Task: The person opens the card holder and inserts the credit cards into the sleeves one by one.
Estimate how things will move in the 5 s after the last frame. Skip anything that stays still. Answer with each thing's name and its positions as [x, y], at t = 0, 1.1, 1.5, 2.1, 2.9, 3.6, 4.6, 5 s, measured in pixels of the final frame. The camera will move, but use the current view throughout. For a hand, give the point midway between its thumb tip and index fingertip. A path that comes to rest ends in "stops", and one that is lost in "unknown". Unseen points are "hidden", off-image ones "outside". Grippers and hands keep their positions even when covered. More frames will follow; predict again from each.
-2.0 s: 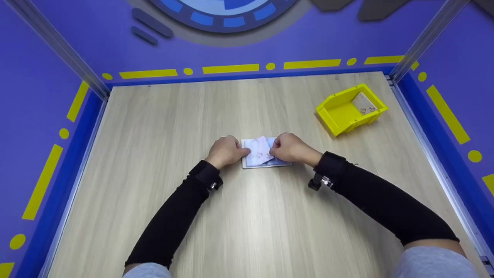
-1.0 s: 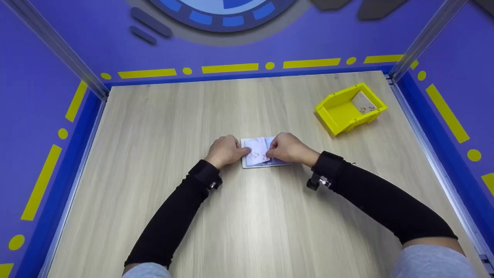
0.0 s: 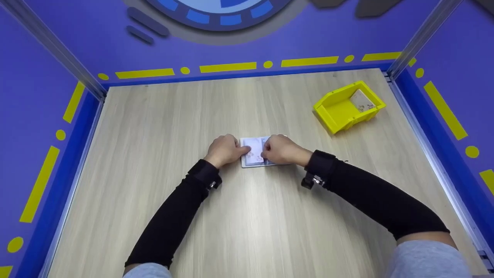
right hand: [269, 159] [283, 142] [282, 143] [282, 140] [276, 136] [260, 138] [252, 144] [259, 135]

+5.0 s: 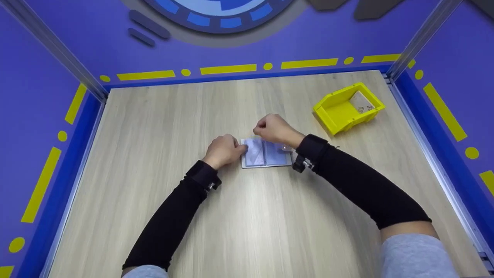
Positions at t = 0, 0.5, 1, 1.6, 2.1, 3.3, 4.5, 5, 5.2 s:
pale pink patterned card: [362, 102] [362, 102] [362, 102] [362, 102] [361, 101] [342, 92] [273, 143] stops
right hand: [259, 136] [288, 110] [335, 100] [376, 107] [376, 107] [352, 95] [285, 145] stops

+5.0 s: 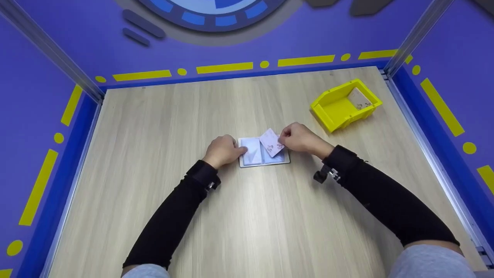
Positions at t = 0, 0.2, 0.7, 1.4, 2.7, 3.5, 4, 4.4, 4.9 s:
pale pink patterned card: [271, 143] [271, 143] [267, 147] [257, 148] stops
right hand: [284, 145] [284, 147] [280, 151] [272, 153] [265, 157] [282, 143] [284, 151] [290, 147] [291, 135]

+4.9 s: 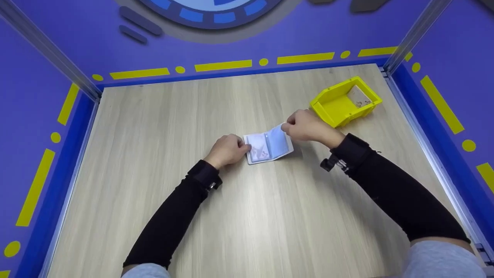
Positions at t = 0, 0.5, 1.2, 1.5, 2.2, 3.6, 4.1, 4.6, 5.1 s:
white card holder with clear sleeves: [268, 146] [262, 148] [258, 155] [256, 145] [260, 147] [261, 140] [270, 116] [256, 139] [260, 142]
left hand: [249, 153] [239, 148] [230, 146] [230, 148] [240, 150] [242, 155] [245, 152] stops
right hand: [291, 134] [265, 134] [243, 152] [242, 154] [264, 144] [265, 135] [272, 120] [259, 143] [266, 135]

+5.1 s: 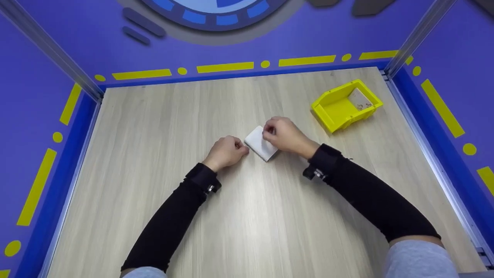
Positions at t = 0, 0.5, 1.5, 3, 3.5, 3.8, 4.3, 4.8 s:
right hand: [267, 137] [282, 144] [280, 155] [270, 145] stops

